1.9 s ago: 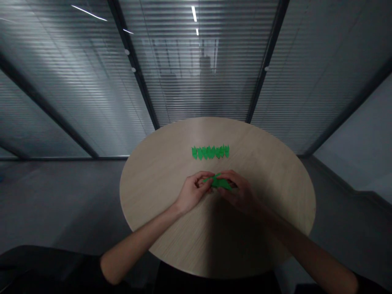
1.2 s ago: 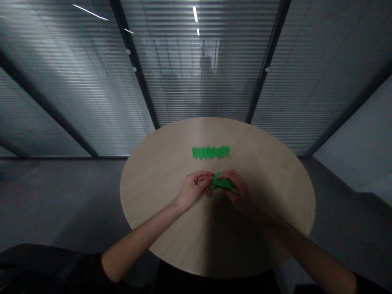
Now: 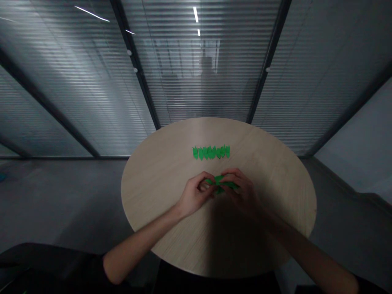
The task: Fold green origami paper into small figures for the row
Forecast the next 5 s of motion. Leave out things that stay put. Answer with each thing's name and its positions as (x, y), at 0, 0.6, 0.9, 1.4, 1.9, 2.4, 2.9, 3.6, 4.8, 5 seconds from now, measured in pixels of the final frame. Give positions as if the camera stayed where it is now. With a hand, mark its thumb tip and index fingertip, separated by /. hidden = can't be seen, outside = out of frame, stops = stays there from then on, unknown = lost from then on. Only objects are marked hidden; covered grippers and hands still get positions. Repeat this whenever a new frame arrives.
green origami paper: (221, 183) (224, 184) (224, 183) (225, 182) (225, 182) (226, 183) (227, 183) (228, 183) stops
left hand: (217, 186)/(215, 183) (217, 186)/(214, 185) (216, 185)/(213, 184) (219, 186)/(212, 185) (219, 186)/(212, 184) (222, 186)/(220, 176) (223, 185)/(224, 180) stops
right hand: (224, 185)/(220, 184) (226, 179)/(225, 181) (225, 181)/(226, 181) (225, 180)/(226, 182) (226, 181)/(227, 182) (225, 182)/(225, 183) (226, 181)/(227, 182) (226, 180)/(228, 181) stops

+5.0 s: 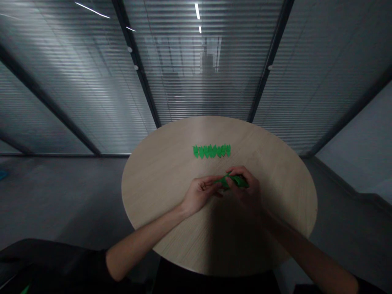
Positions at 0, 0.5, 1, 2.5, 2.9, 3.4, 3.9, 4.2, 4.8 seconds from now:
green origami paper: (232, 181) (232, 181) (232, 180) (225, 182) (221, 180) (220, 180) stops
left hand: (224, 185)/(227, 180) (223, 185)/(228, 178) (222, 183)/(228, 179) (220, 182)/(218, 178) (220, 182)/(216, 179) (219, 181)/(214, 179) (217, 181)/(211, 180) (218, 181)/(212, 177) (220, 185)/(222, 181)
right hand: (228, 178)/(231, 178) (229, 178)/(231, 178) (229, 177)/(231, 178) (225, 187)/(224, 181) (223, 187)/(222, 184) (224, 185)/(224, 184) (225, 188)/(224, 184) (226, 185)/(225, 184) (226, 183)/(225, 182)

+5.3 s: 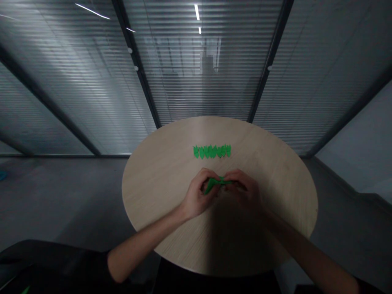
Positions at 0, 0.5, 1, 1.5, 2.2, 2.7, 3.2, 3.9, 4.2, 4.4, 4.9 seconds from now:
green origami paper: (216, 182) (213, 183) (210, 182) (209, 181) (208, 181) (208, 180) (207, 180) (208, 181) stops

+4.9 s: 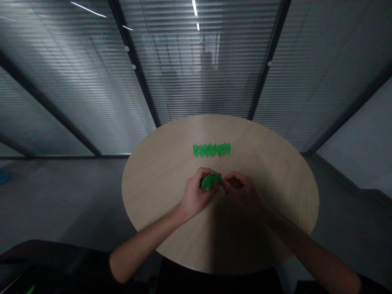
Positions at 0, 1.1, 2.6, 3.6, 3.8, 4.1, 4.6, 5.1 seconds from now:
green origami paper: (210, 181) (214, 182) (220, 178) (220, 180) stops
left hand: (217, 184)/(213, 176) (218, 190)/(220, 176) (217, 189)/(220, 177) (215, 177)/(215, 179) (218, 180)/(217, 181) (217, 181)/(215, 177) (220, 189)/(222, 181) (217, 181)/(218, 179)
right hand: (221, 182)/(224, 186) (222, 181)/(220, 185) (222, 180)/(223, 183) (224, 185)/(220, 172) (224, 187)/(221, 178) (221, 187)/(223, 182) (221, 185)/(223, 182) (224, 186)/(224, 179)

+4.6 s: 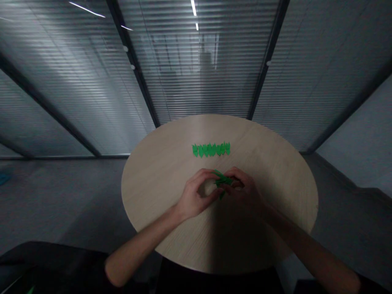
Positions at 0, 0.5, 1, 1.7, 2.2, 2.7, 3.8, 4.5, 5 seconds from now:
left hand: (220, 189)/(221, 181) (217, 181)/(218, 179) (217, 182)/(216, 179) (216, 182)/(211, 178) (218, 182)/(217, 178) (217, 180)/(217, 179) (218, 182)/(218, 182) (217, 181)/(217, 181) (217, 179)/(216, 180)

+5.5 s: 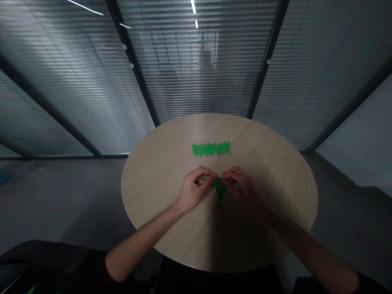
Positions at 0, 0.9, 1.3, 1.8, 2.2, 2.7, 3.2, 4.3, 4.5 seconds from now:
green origami paper: (220, 185) (219, 178) (220, 176) (221, 178) (221, 179) (226, 175) (223, 176) (225, 175) (227, 177)
left hand: (215, 176)/(216, 179) (215, 173)/(211, 173) (215, 176)/(210, 174) (219, 183)/(221, 180) (218, 183)/(218, 185) (218, 187)/(218, 171) (215, 181)/(216, 179) stops
right hand: (222, 180)/(223, 185) (230, 173)/(222, 173) (223, 184)/(223, 174) (223, 185)/(223, 177) (225, 185)/(223, 179) (230, 179)/(227, 176) (227, 182)/(222, 180) (226, 180)/(223, 178) (227, 179)/(224, 178)

